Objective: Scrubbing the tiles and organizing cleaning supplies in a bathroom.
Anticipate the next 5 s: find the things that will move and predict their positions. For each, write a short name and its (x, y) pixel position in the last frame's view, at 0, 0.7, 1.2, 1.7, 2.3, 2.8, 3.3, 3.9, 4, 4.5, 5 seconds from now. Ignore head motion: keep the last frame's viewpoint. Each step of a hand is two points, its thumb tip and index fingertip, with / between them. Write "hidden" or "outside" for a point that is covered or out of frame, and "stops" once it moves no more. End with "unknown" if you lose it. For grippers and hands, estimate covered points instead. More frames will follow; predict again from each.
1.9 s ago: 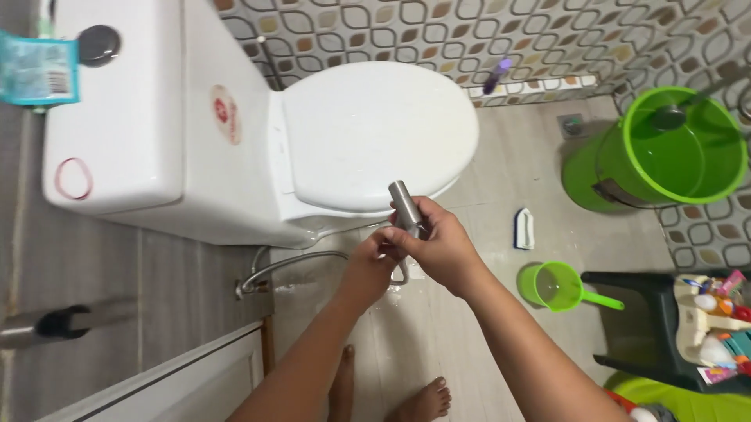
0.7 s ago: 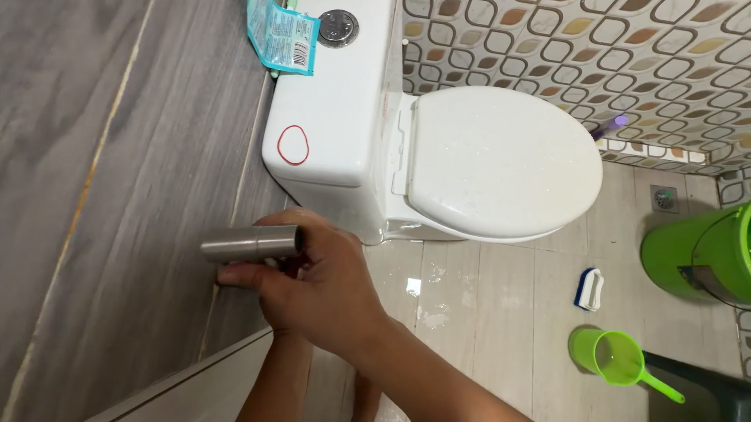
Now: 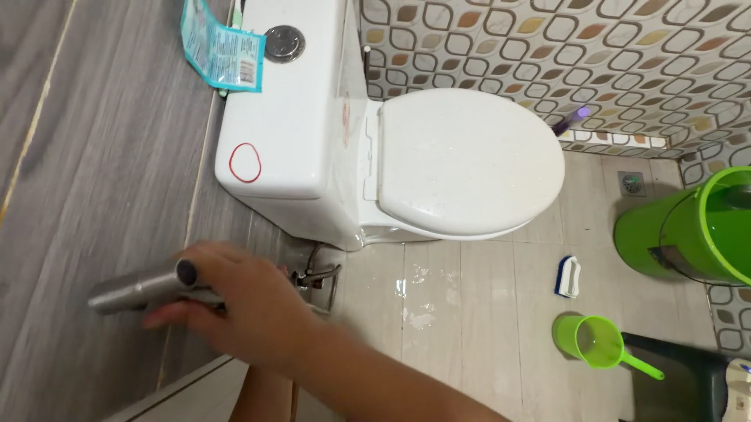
left hand: (228, 334)/(257, 309) (296, 289)/(307, 278) (412, 255)/(393, 254) (550, 255)/(511, 243) outside/(715, 323) outside outside outside outside outside outside
right hand: (179, 310)/(188, 288) (443, 268)/(446, 247) (567, 293)/(570, 276) (707, 345)/(710, 328) outside outside outside outside outside (658, 421)/(654, 415) outside

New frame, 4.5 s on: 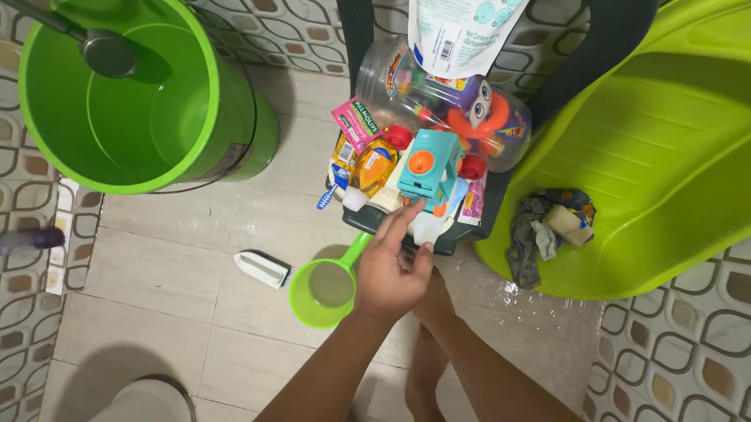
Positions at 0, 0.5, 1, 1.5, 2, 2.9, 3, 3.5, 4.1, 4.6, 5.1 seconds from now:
lime green baby bathtub: (634, 164) (634, 164) (634, 164) (612, 171) (610, 249) outside outside outside outside outside outside
left hand: (428, 246)/(422, 200) (460, 229)/(456, 176) (491, 192)/(487, 142) (539, 172)/(545, 116) (548, 191)/(557, 133) (510, 401)/(545, 351) outside/(537, 377) outside outside outside outside
right hand: (402, 272)/(401, 255) (630, 166)/(601, 180) outside/(703, 34) (719, 58)/outside (721, 194)/(739, 162) outside outside outside outside outside outside

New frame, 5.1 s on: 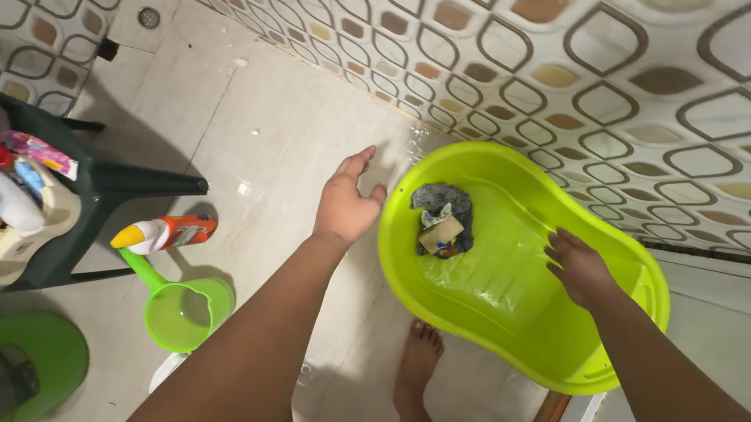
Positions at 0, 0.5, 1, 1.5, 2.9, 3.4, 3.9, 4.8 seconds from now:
orange cleaner bottle with yellow cap: (168, 232) (168, 232) (168, 232) (168, 232) (215, 215) (425, 124) (433, 129) (450, 140)
green water dipper: (185, 313) (185, 313) (185, 313) (185, 313) (192, 336) (192, 335) (199, 325) (132, 355)
left hand: (380, 188)/(373, 147) (189, 197)/(169, 156) outside outside (176, 334)/(177, 319) (180, 334)/(176, 321) (183, 331)/(176, 317) (144, 337)/(137, 329)
right hand: (557, 239)/(557, 232) (364, 162)/(371, 152) (130, 196)/(157, 185) (77, 204)/(125, 180) (211, 228)/(215, 207) (426, 126)/(437, 126) unknown

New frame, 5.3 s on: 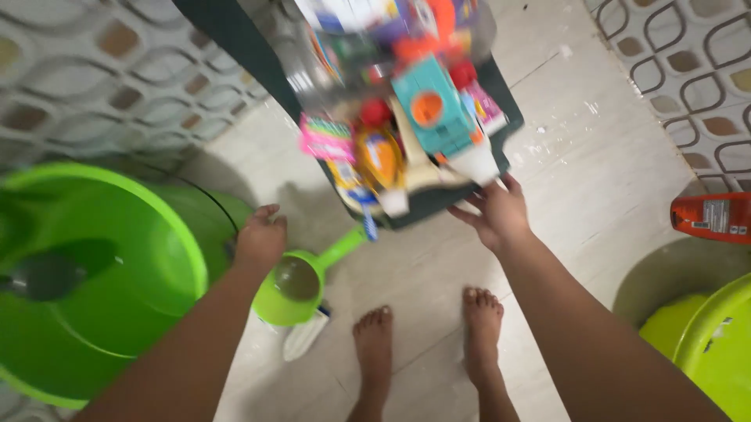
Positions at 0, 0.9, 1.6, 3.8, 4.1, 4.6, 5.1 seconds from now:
dark green plastic chair loaded with toiletries: (405, 111) (539, 380) outside outside stops
left hand: (281, 220)/(275, 210) (450, 319)/(461, 270) outside unknown
right hand: (483, 176)/(495, 174) outside outside unknown

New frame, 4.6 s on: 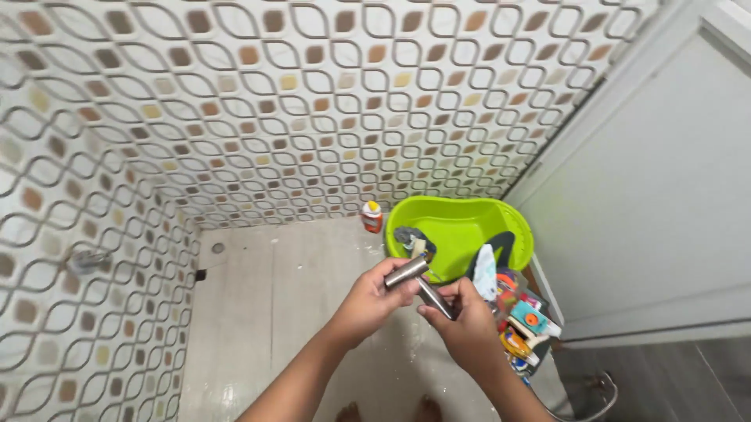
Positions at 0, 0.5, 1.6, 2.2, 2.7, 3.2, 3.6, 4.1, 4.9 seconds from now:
metal bidet sprayer: (425, 287) (363, 304) (450, 214) (465, 182) (460, 182) (445, 175) (414, 182) (399, 199) (392, 195)
left hand: (415, 284)/(420, 269) (341, 295)/(349, 268) (294, 287)/(280, 279) (291, 290)/(275, 283) (284, 279)/(269, 273) (283, 253)/(266, 247) (282, 240)/(267, 234) (270, 255)/(252, 249) (257, 280)/(239, 274)
right hand: (427, 310)/(439, 296) (373, 287)/(355, 313) (452, 202)/(444, 223) (470, 164)/(456, 184) (466, 162)/(452, 183) (450, 154)/(438, 178) (416, 160)/(409, 183) (394, 184)/(390, 201) (390, 184)/(380, 199)

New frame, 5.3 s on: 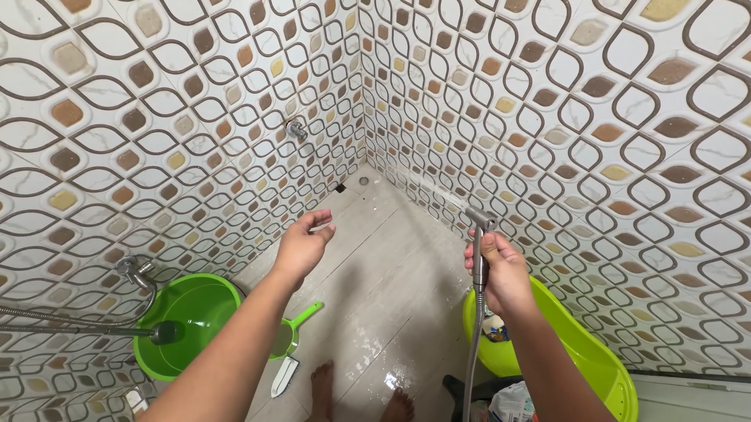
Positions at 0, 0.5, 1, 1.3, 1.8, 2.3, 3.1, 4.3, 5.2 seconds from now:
metal bidet sprayer: (479, 245) (485, 241) (489, 242) (490, 244) (488, 244) (498, 242) (508, 242) (507, 236) (508, 230)
right hand: (488, 234)/(470, 237) (493, 230)/(476, 233) (497, 227)/(481, 234) (497, 228)/(480, 237) (495, 229)/(478, 239) (507, 227)/(491, 234) (523, 228)/(502, 233) (522, 222)/(500, 226) (525, 217)/(502, 221)

